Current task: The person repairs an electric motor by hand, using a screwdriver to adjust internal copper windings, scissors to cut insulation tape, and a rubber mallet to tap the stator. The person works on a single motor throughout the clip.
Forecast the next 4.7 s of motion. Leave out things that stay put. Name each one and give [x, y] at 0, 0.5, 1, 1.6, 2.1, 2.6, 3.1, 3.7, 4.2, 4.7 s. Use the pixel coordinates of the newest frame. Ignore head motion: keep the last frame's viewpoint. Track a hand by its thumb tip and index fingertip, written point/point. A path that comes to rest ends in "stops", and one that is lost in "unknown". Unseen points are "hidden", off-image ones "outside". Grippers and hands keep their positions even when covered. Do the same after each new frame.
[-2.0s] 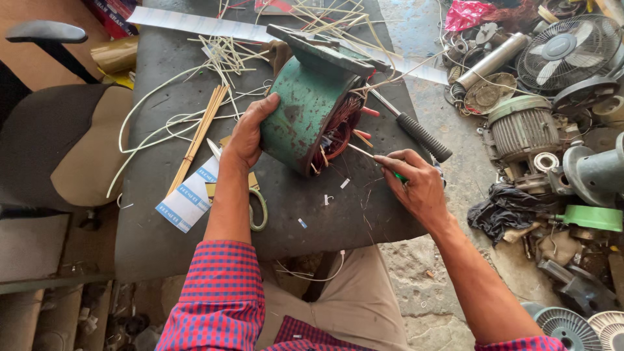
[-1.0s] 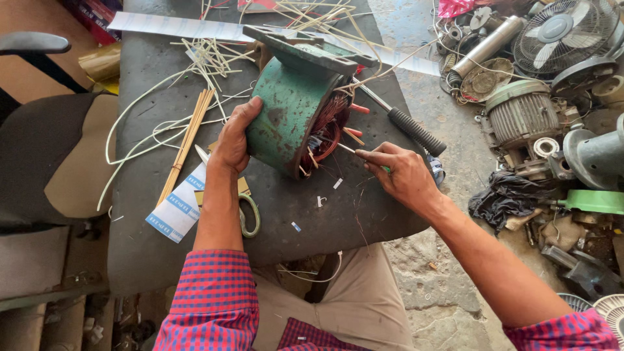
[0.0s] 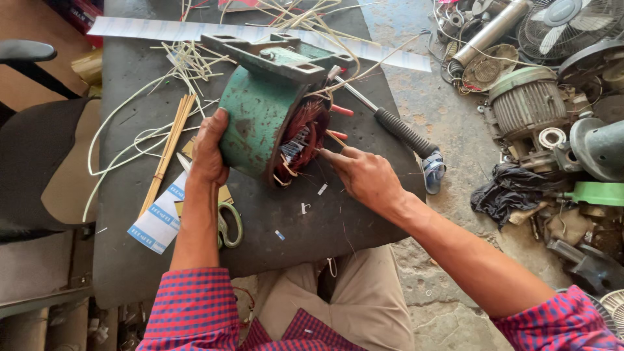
green motor stator with copper windings: [273, 119] [266, 121] [276, 117] [288, 118] [290, 124] [289, 123] [284, 124] stops
green-handled screwdriver: [327, 156] [300, 174] [309, 176] [319, 186] [307, 175] [308, 174] [312, 169] [312, 175] [310, 174] [317, 176]
left hand: [218, 114]/[242, 116] [202, 99]/[228, 101] [240, 103]/[246, 94] [258, 107]/[264, 96] [256, 104]/[261, 90] [254, 100]/[260, 87] [252, 102]/[261, 100] [244, 95]/[259, 91] [253, 106]/[257, 86] [250, 104]/[256, 87]
right hand: [336, 165]/[322, 147] [317, 206]/[302, 170] [315, 197]/[309, 169] [317, 195]/[312, 173] [314, 195]/[306, 168] [320, 199]/[308, 169] [317, 191]/[310, 166] [319, 196]/[311, 170] [316, 190]/[307, 166] [329, 206]/[320, 176]

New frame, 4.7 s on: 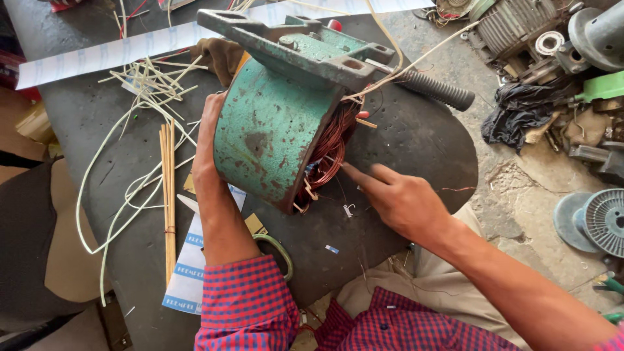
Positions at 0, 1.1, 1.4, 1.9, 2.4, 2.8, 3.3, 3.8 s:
green motor stator with copper windings: [284, 125] [283, 128] [282, 131] [270, 132] [274, 132] [267, 123] [269, 116] [246, 162]
green-handled screwdriver: [346, 167] [358, 172] [347, 168] [354, 170] [344, 171] [397, 179] [409, 172] [311, 162]
left hand: [237, 112]/[237, 91] [239, 116]/[240, 100] [227, 108]/[237, 104] [212, 115]/[226, 103] [209, 114]/[229, 105] [208, 128]/[221, 123] [233, 133]/[244, 117] [151, 102]/[141, 44]
right hand: [371, 195]/[350, 166] [363, 177]/[341, 161] [354, 182]/[339, 170] [356, 182]/[324, 157] [357, 186]/[330, 160] [421, 210]/[402, 175] [395, 218]/[401, 160] [272, 222]/[271, 152]

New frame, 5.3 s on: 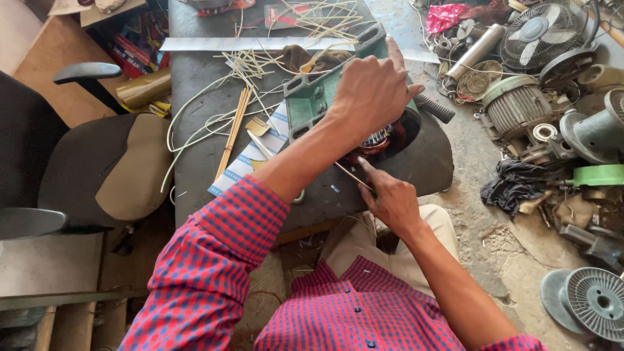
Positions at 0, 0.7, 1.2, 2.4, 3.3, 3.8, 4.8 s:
green motor stator with copper windings: [356, 105] [357, 97] [355, 98] [351, 106] [350, 106] [360, 98] [371, 93]
green-handled screwdriver: [365, 185] [357, 167] [361, 165] [366, 178] [357, 157] [362, 165] [352, 153]
left hand: [424, 87]/[385, 38] [423, 86]/[387, 36] [424, 89]/[390, 36] [415, 81]/[386, 61] [412, 78]/[378, 32] [411, 80]/[378, 31] [401, 80]/[376, 33]
right hand: [360, 187]/[361, 158] [357, 167]/[358, 148] [357, 162]/[364, 161] [368, 188]/[364, 166] [368, 179]/[363, 158] [367, 189]/[365, 165] [353, 186]/[355, 153]

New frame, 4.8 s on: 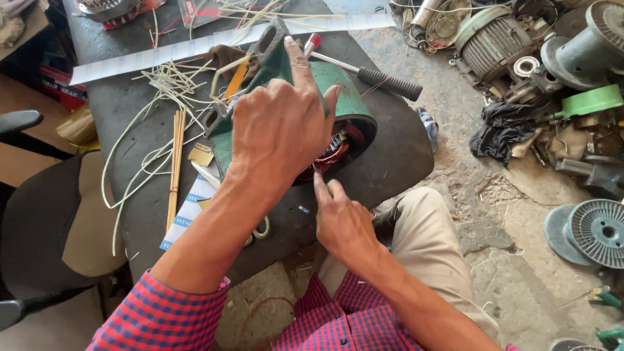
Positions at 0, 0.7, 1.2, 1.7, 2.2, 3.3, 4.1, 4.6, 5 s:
green motor stator with copper windings: [307, 115] [312, 128] [308, 116] [304, 120] [300, 126] [290, 126] [292, 128] stops
green-handled screwdriver: [316, 172] [321, 178] [323, 179] [321, 176] [323, 185] [319, 177] [320, 187] stops
left hand: [338, 90]/[289, 38] [334, 93]/[289, 42] [328, 90]/[287, 38] [325, 84]/[286, 33] [320, 77]/[282, 33] [302, 85]/[260, 42] [301, 93]/[259, 51] [298, 97]/[254, 56] [296, 95]/[254, 52]
right hand: [327, 210]/[319, 171] [323, 192]/[318, 163] [325, 196]/[323, 183] [321, 198]/[320, 177] [320, 204]/[317, 200] [321, 200]/[320, 202] [319, 212]/[316, 203] [318, 211]/[321, 203] [321, 207]/[318, 198]

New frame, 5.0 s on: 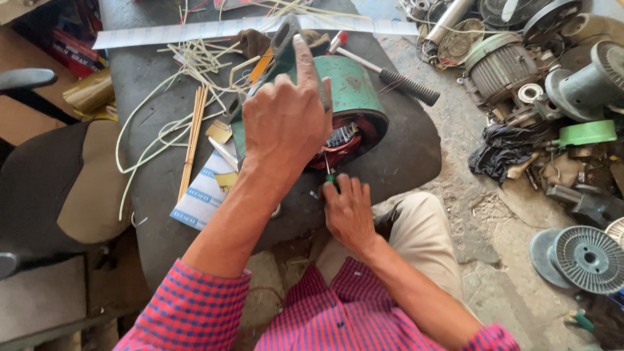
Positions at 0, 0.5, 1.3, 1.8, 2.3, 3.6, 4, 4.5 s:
green motor stator with copper windings: [318, 109] [318, 103] [316, 108] [315, 105] [319, 102] [308, 110] [309, 105] [280, 115]
green-handled screwdriver: [330, 175] [329, 167] [331, 171] [329, 168] [331, 170] [340, 221] [414, 169] [383, 124]
left hand: [326, 76]/[294, 30] [325, 76]/[291, 30] [326, 72]/[292, 25] [329, 71]/[296, 27] [330, 74]/[297, 27] [319, 85]/[286, 38] [292, 75]/[263, 33] [241, 92]/[234, 50]
right hand: [326, 191]/[324, 183] [322, 191]/[324, 186] [325, 189]/[323, 187] [326, 190]/[326, 189] [327, 189]/[324, 185] [342, 247]/[339, 240] [401, 193]/[403, 181] [360, 140]/[360, 116]

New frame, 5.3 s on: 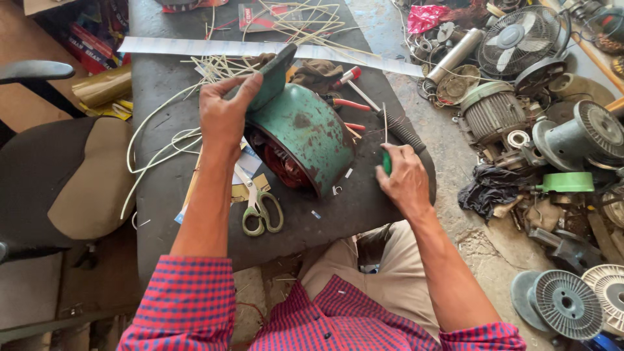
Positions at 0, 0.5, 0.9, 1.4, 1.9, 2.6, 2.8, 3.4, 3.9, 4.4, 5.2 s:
green motor stator with copper windings: [297, 133] [301, 139] [293, 153] [292, 163] [329, 174] [316, 176] [310, 176] [305, 174] [308, 165] [307, 161] [298, 153]
green-handled screwdriver: [386, 148] [398, 119] [411, 86] [395, 103] [392, 121] [392, 122] [405, 123] [432, 176] [457, 223] [457, 223] hidden
red-headed mallet with black grip: [381, 113] [382, 114] [389, 89] [386, 109] [383, 120] stops
left hand: [260, 77]/[255, 77] [262, 95]/[264, 83] [249, 124]/[251, 108] [248, 120]/[261, 103] [312, 141]/[328, 117] [285, 103]/[310, 84] [275, 106]/[299, 86] [270, 104]/[288, 85] [276, 95]/[299, 84] [273, 93]/[294, 87] [261, 75]/[262, 73]
right hand: [380, 165]/[387, 141] [396, 142]/[394, 110] [416, 110]/[406, 89] [401, 136]/[387, 108] [391, 132]/[384, 114] [392, 126]/[385, 109] [402, 130]/[400, 112] [397, 181]/[392, 174] [443, 286]/[438, 277] [485, 294]/[482, 286] [492, 311]/[492, 301]

